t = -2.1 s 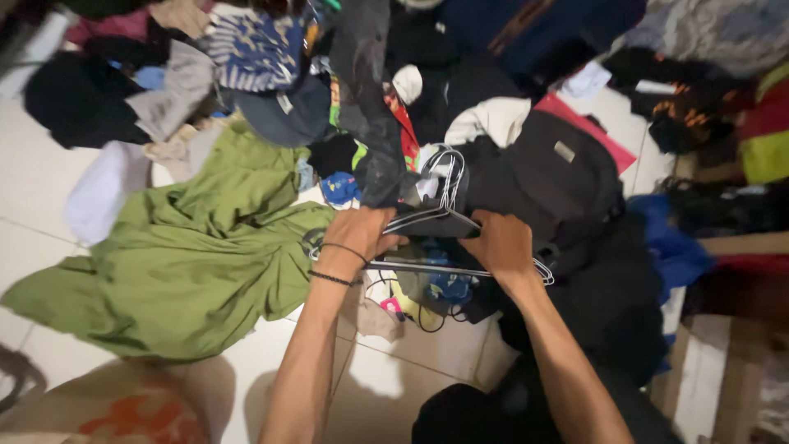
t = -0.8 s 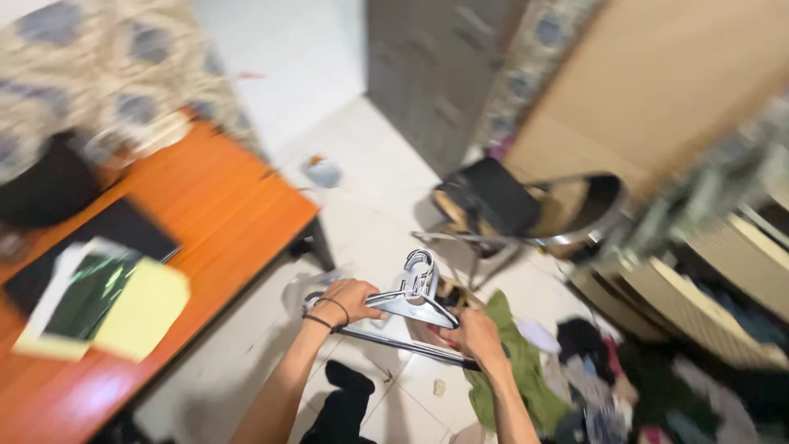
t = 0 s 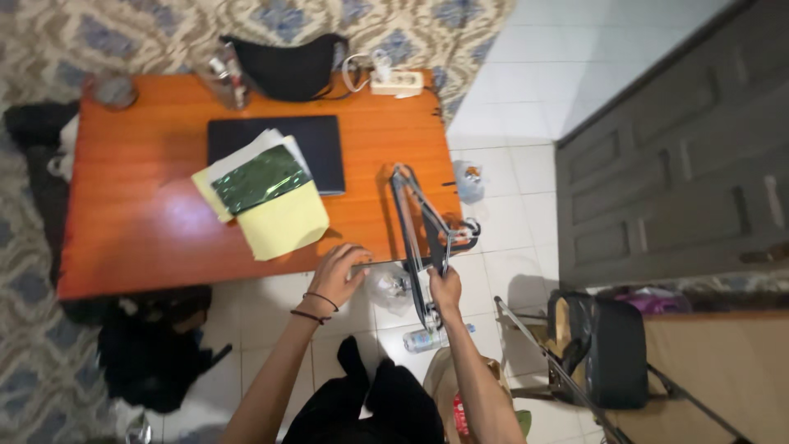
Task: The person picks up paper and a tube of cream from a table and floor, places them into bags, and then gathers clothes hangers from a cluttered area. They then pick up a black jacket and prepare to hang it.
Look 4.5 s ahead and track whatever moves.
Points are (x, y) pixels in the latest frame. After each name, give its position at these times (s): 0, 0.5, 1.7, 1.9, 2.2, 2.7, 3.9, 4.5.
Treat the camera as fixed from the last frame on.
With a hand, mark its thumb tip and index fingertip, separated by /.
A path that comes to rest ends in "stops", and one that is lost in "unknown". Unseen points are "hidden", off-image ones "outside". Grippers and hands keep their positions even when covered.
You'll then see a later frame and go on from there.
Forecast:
bunch of clothes hangers: (427, 241) (418, 202) (420, 177) (414, 174) stops
black leather jacket: (148, 360) (148, 360) (148, 360) (148, 360) (148, 360) (148, 360) (63, 391) (64, 395)
left hand: (366, 271)/(368, 256) (398, 252)/(385, 234) (310, 297)/(307, 289) (274, 349)/(267, 344) (241, 398)/(240, 394) (209, 384)/(206, 387) (181, 384)/(181, 398) (168, 355)/(161, 362)
right hand: (430, 267)/(435, 269) (414, 222)/(412, 228) (386, 215)/(390, 218) (368, 197)/(416, 190) (264, 303)/(261, 276) (184, 356)/(165, 343) (185, 357)/(176, 347) (161, 349)/(169, 348)

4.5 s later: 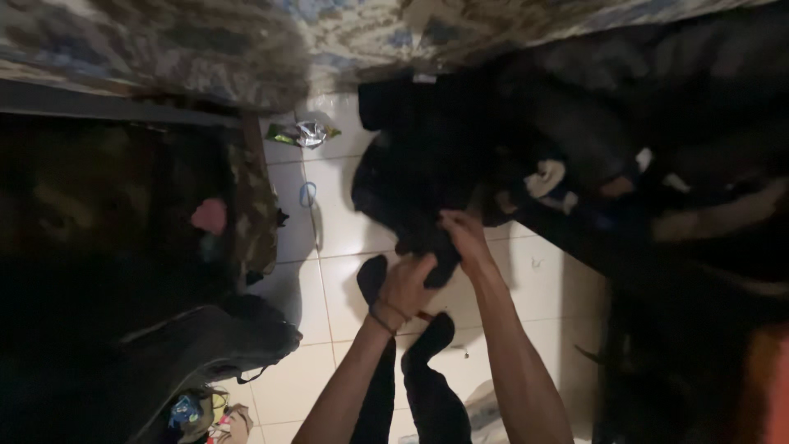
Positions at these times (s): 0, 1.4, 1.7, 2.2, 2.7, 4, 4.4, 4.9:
black leather jacket: (413, 191) outside outside outside outside hidden hidden hidden
left hand: (447, 279)/(436, 267) (374, 424)/(387, 404) outside outside unknown
right hand: (441, 216)/(437, 212) outside outside outside unknown

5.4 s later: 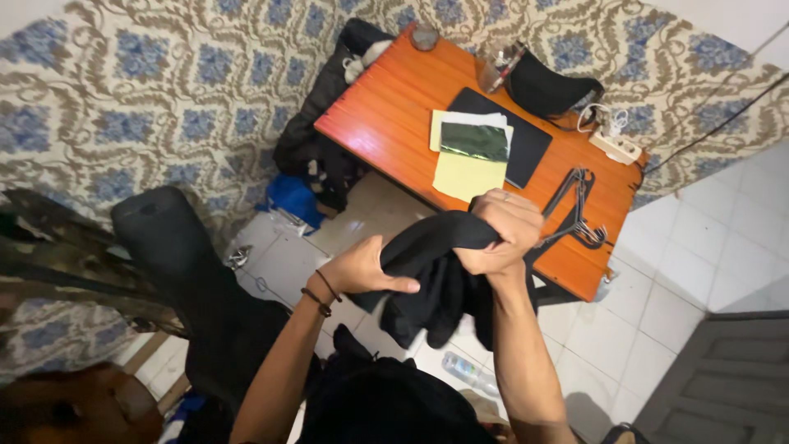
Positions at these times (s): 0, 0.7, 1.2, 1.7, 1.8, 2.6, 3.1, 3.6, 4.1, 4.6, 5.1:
black leather jacket: (438, 271) (475, 246) (429, 238) (466, 212) (472, 214) (431, 188) (394, 191) (379, 220) (375, 224) (383, 211) (380, 210)
left hand: (414, 286)/(401, 248) (426, 202)/(411, 203) (462, 195)/(456, 183) (413, 228)/(390, 174) (421, 220)/(413, 184) (461, 143)/(469, 112) (449, 155)/(460, 134) (401, 169)/(436, 140) (375, 181)/(414, 153) (353, 159)/(372, 145) (372, 163)/(389, 145)
right hand: (463, 219)/(480, 228) (564, 251)/(587, 267) (468, 220)/(481, 191) (556, 200)/(539, 179) (567, 203)/(548, 182) (496, 243)/(502, 200) (432, 203)/(438, 168) (436, 201)/(427, 181) (414, 228)/(428, 172) (434, 212)/(462, 166) (429, 218)/(439, 206)

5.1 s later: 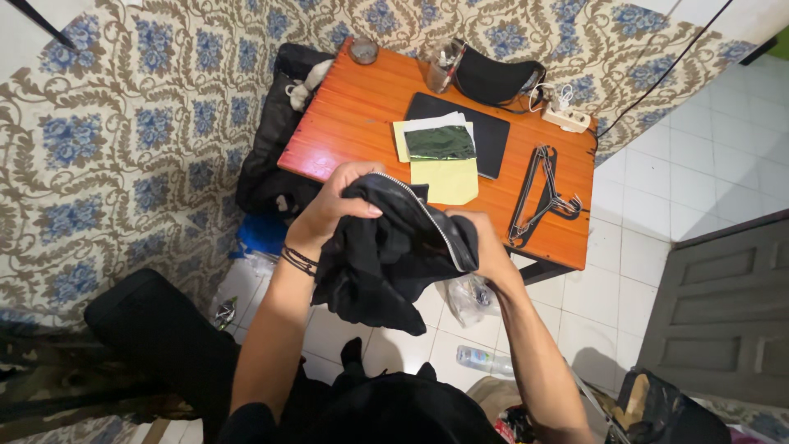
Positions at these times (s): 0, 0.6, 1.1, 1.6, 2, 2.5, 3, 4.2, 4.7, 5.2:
black leather jacket: (388, 253) (451, 234) (527, 261) (560, 282) (512, 244) (438, 196) (370, 236) (494, 251) (514, 234) (480, 241)
left hand: (373, 212)/(384, 190) (398, 252)/(388, 204) (424, 239)/(398, 173) (438, 250)/(437, 234) (399, 176)/(403, 169) (404, 143)/(409, 134) (399, 164)/(404, 143) (403, 230)/(399, 214) (421, 160)/(409, 147) (425, 151)/(428, 137)
right hand: (436, 246)/(442, 232) (477, 196)/(479, 185) (573, 201)/(567, 190) (675, 228)/(667, 218) (677, 210)/(668, 206) (573, 209)/(571, 209) (390, 260)/(399, 253) (588, 226)/(607, 223) (644, 256)/(662, 256) (564, 283)/(583, 261)

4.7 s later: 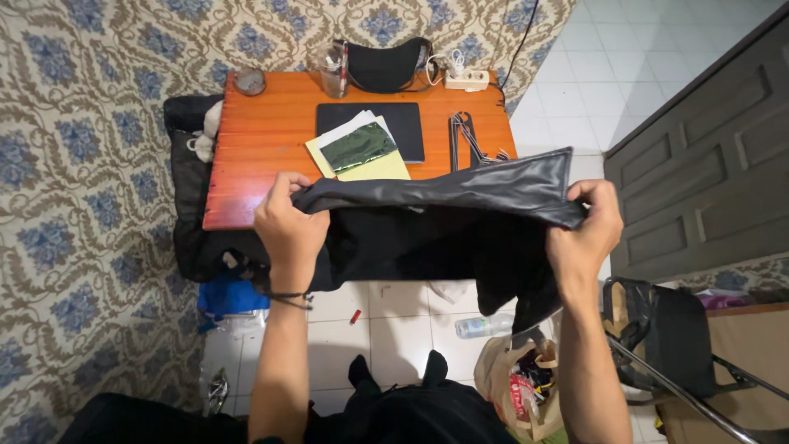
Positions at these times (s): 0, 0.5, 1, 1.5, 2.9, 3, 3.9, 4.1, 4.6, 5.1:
bunch of clothes hangers: (469, 146) (469, 146) (469, 146) (469, 146) (469, 146) (469, 146) (472, 153) (471, 157) (476, 154) (484, 137)
black leather jacket: (438, 228) (412, 246) (435, 265) (394, 256) (370, 173) (372, 171) (380, 170) stops
thin silver wire hanger: hidden hidden hidden hidden hidden hidden hidden hidden (481, 152) (487, 133)
left hand: (324, 190)/(306, 183) (322, 182)/(319, 168) (365, 261)/(358, 247) (317, 218)/(312, 203) (335, 136)/(327, 107) (344, 138)/(337, 109) (452, 151)/(462, 130) (461, 166)/(464, 142) (478, 151)/(480, 152) (488, 129)/(492, 132)
right hand: (559, 203)/(572, 199) (504, 250)/(513, 224) (527, 266)/(538, 252) (481, 243)/(493, 231) (436, 148)/(451, 138) (459, 158)/(474, 154) (485, 172)/(483, 178) (485, 172)/(483, 176) (488, 170)/(485, 172) (483, 147)/(482, 144)

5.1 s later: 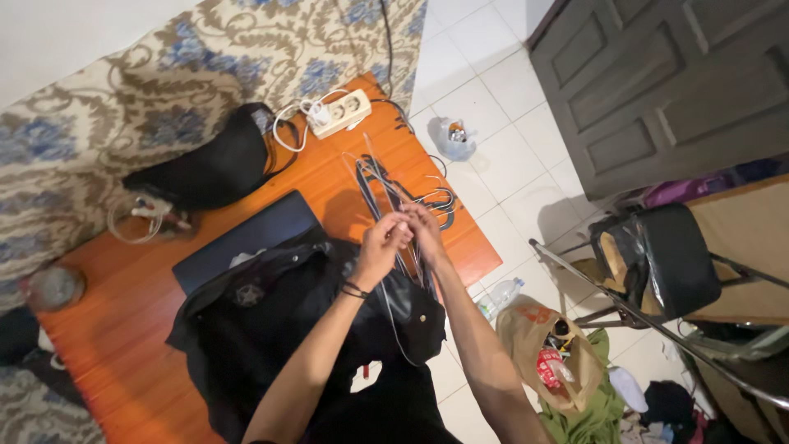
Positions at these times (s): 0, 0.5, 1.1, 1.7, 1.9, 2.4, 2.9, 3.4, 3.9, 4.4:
bunch of clothes hangers: (399, 203) (401, 222) stops
black leather jacket: (302, 321) (302, 321) (302, 333) (277, 371) (277, 376) (243, 386) (265, 361) (281, 338) (275, 345) (270, 353)
thin silver wire hanger: (402, 210) (362, 241) (296, 311) (269, 343) (262, 355) (252, 323) (288, 285) (288, 274) (279, 273) (264, 287)
left hand: (403, 224)/(410, 221) (288, 287)/(266, 273) (189, 380)/(179, 372) (171, 418)/(150, 414) (187, 419)/(160, 413) (162, 422)/(131, 410) outside/(84, 442) (99, 426)/(104, 432) (139, 398)/(147, 381) outside/(135, 428)
right hand: (406, 217)/(402, 209) (369, 223)/(367, 229) (282, 303)/(289, 299) (250, 347)/(257, 339) (251, 353)/(251, 351) (234, 333)/(232, 335) (281, 300)/(278, 305) (279, 283)/(274, 286) (275, 285)/(269, 286) (253, 289)/(254, 293)

